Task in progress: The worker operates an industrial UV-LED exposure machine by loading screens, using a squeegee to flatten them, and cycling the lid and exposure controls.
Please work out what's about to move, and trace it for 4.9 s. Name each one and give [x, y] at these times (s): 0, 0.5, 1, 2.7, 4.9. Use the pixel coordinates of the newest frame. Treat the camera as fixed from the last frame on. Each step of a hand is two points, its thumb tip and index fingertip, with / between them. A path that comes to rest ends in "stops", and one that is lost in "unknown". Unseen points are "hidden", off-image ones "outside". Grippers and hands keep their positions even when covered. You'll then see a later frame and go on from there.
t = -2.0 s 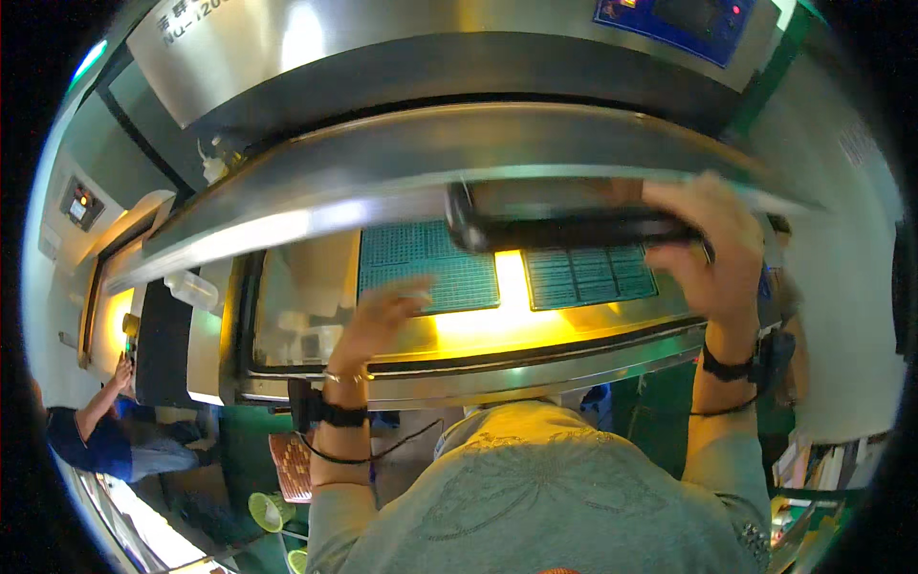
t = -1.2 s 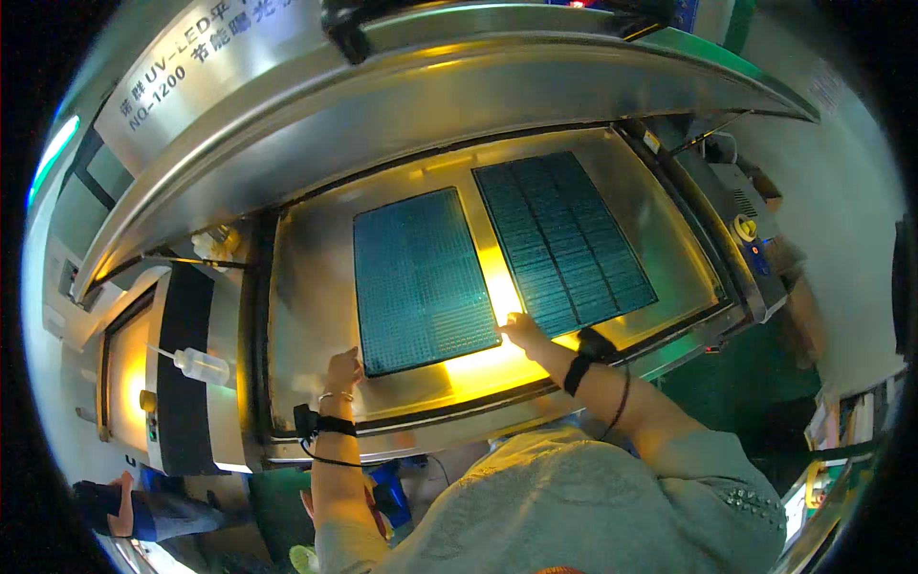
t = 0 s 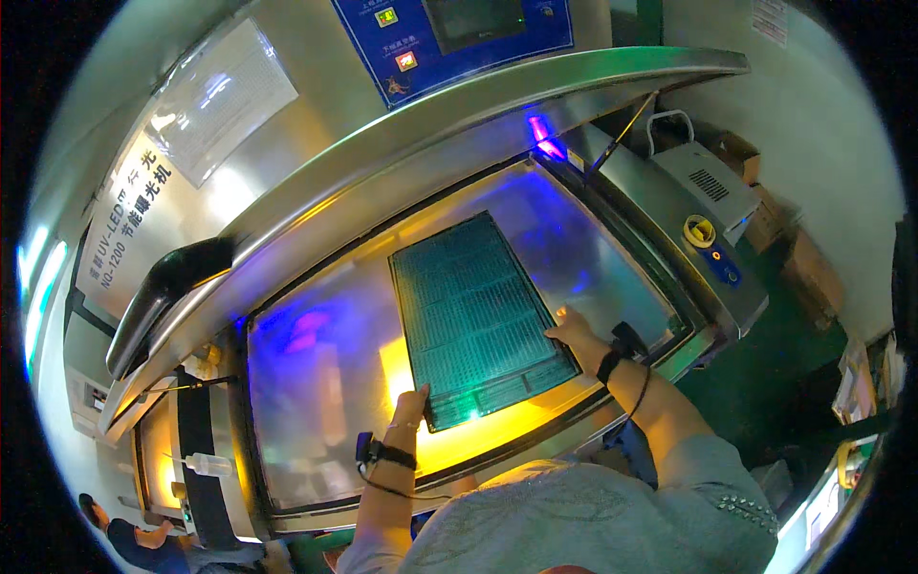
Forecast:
green fine-patterned circuit panel: [470, 309] [474, 344] [672, 503] hidden hidden
dark green striped circuit panel: [505, 395] [441, 498] outside hidden hidden
left hand: [427, 385]/[423, 409] [407, 432]/[407, 442] [538, 465]/[535, 462] [515, 432]/[504, 384] outside
right hand: [547, 325]/[559, 310] [531, 398]/[526, 385] outside outside unknown

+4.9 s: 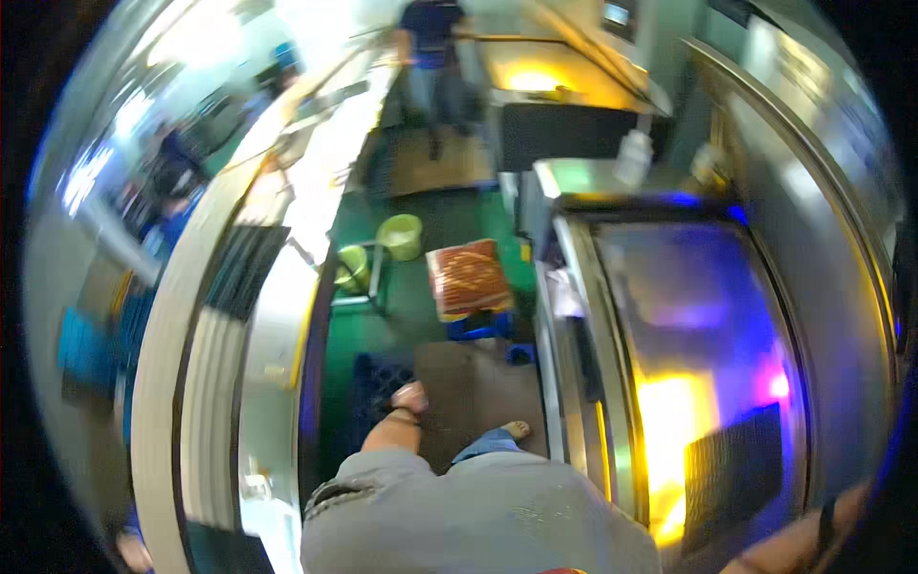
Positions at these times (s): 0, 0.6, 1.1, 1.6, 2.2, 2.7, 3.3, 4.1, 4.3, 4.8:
steel-framed exposure lid with black handle: [818, 273] [736, 370] [691, 402] [685, 418] [713, 439] [683, 437] [675, 410] stops
long yellow squeegee: [598, 561] [598, 561] [598, 561] [598, 561] [598, 561] hidden hidden hidden hidden outside
left hand: [432, 409]/[429, 403] [519, 291]/[516, 278] [645, 461]/[658, 440] [644, 456]/[662, 430] [640, 436]/[662, 418] [638, 408]/[658, 387] [632, 431]/[657, 409] [638, 448]/[658, 420] [638, 451]/[660, 425] [641, 456]/[661, 437]

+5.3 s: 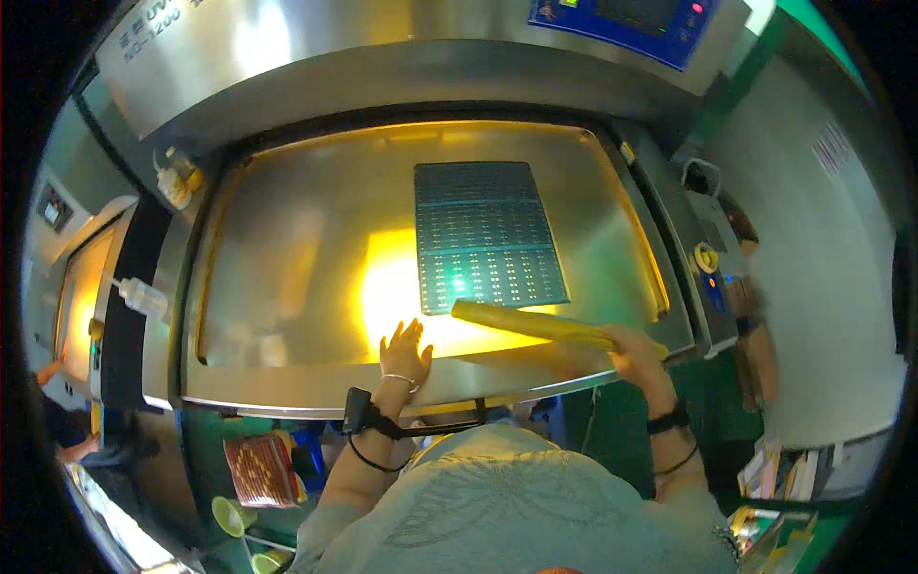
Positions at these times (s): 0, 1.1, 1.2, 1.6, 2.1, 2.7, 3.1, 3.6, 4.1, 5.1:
long yellow squeegee: [552, 329] [528, 332] [528, 331] [526, 334] [527, 335] [527, 336] [523, 340] [480, 195] [472, 211] [543, 325]
left hand: [429, 349]/[419, 326] [385, 348]/[377, 335] [365, 353]/[353, 348] [354, 360]/[346, 367] [352, 361]/[350, 370] [354, 364]/[350, 367] [354, 365]/[350, 369] [358, 374]/[355, 381] [356, 367]/[345, 365] [479, 349]/[462, 343]
right hand: [613, 348]/[611, 331] [558, 343]/[536, 318] [557, 343]/[537, 318] [559, 346]/[539, 319] [559, 347]/[540, 319] [557, 349]/[539, 320] [559, 351]/[539, 321] [521, 193]/[502, 185] [517, 216]/[517, 212] [708, 304]/[717, 302]

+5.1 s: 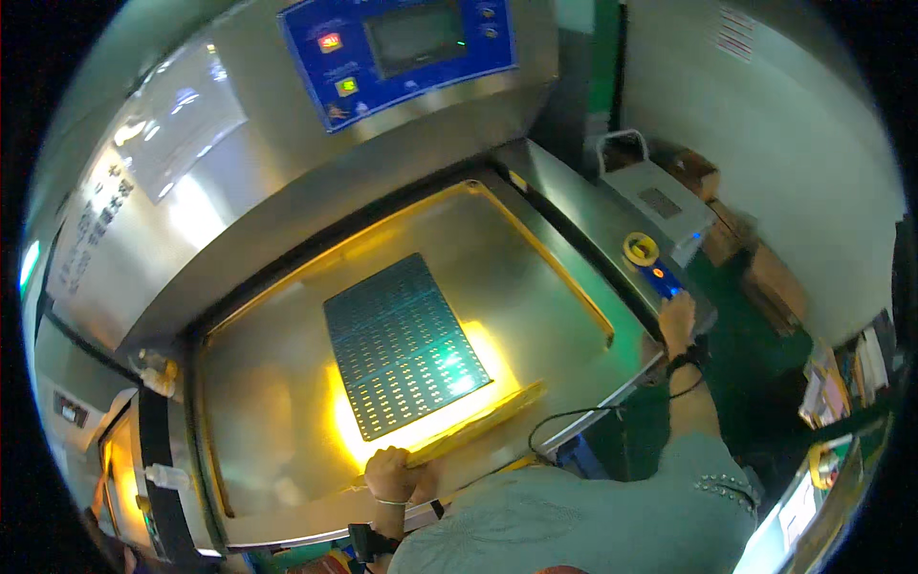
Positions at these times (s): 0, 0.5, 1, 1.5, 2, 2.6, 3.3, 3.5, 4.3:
steel-framed exposure lid with black handle: hidden hidden hidden hidden [354, 391] [354, 391] [347, 423] [328, 429] [302, 288]
long yellow squeegee: [459, 433] [464, 485] [490, 449] [486, 414] [458, 423] [524, 444] stops
left hand: [425, 462]/[406, 463] [445, 504]/[428, 499] [451, 511]/[431, 501] outside [421, 550]/[425, 554] [400, 500]/[408, 500] [376, 539]/[393, 536] [331, 552]/[355, 533] [396, 465]/[396, 461]
right hand: [667, 300]/[676, 293] [542, 466]/[524, 444] [531, 455]/[531, 450] [524, 439]/[511, 418] [430, 455]/[414, 446] [444, 502]/[443, 492] [443, 541]/[428, 533] [425, 551]/[411, 538] [289, 408]/[263, 376]

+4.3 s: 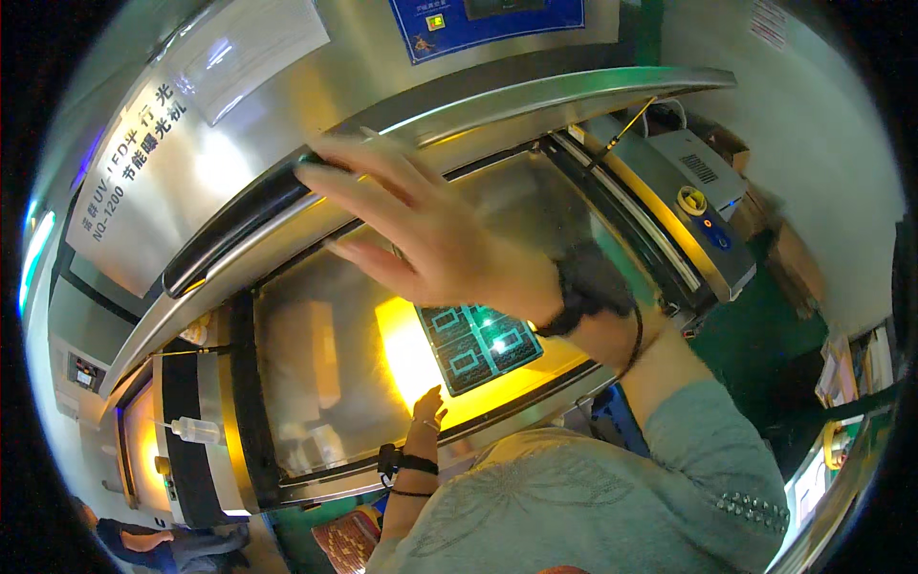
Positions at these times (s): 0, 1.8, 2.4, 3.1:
steel-framed exposure lid with black handle: [366, 165] [582, 61] stops
small dark circuit panel with square patterns: [473, 330] outside outside hidden
left hand: [438, 387]/[437, 384] [564, 403]/[560, 404] [795, 562]/[772, 572] [686, 561]/[694, 561]
right hand: [360, 243]/[341, 189] outside unknown

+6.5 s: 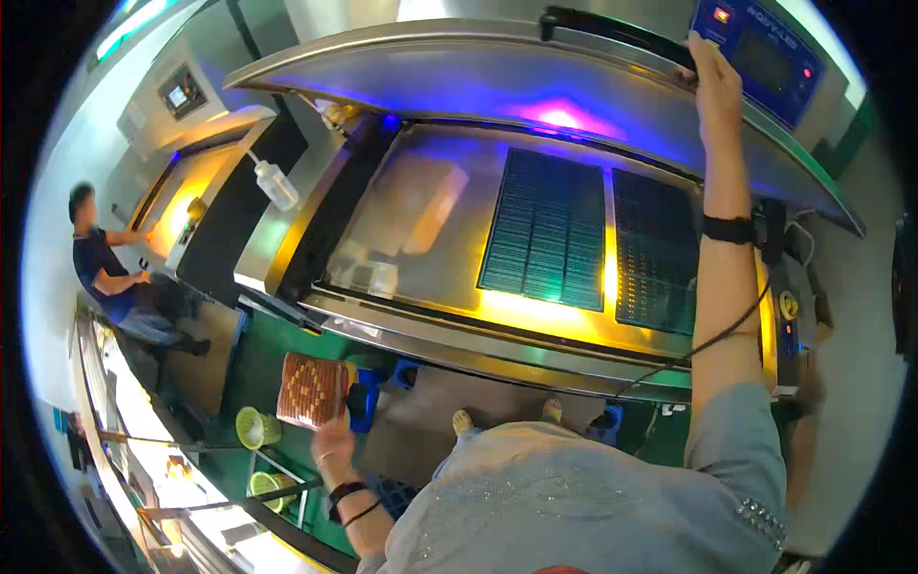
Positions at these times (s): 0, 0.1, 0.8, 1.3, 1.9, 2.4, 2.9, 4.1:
steel-framed exposure lid with black handle: [552, 93] [487, 74] [555, 86] [562, 160] [534, 254] [541, 265] stops
left hand: [341, 429]/[340, 433] [334, 416]/[337, 410] [560, 305]/[556, 277] [517, 280]/[498, 259] [527, 331]/[518, 307] [513, 347]/[506, 314] [492, 349]/[495, 311] [587, 357]/[589, 320]
right hand: [704, 46]/[689, 42] [635, 1]/[617, 1] [671, 28]/[664, 48] [638, 181]/[644, 175] [516, 390]/[514, 388] [577, 410]/[574, 404] [592, 393]/[597, 383] [618, 436]/[618, 427]

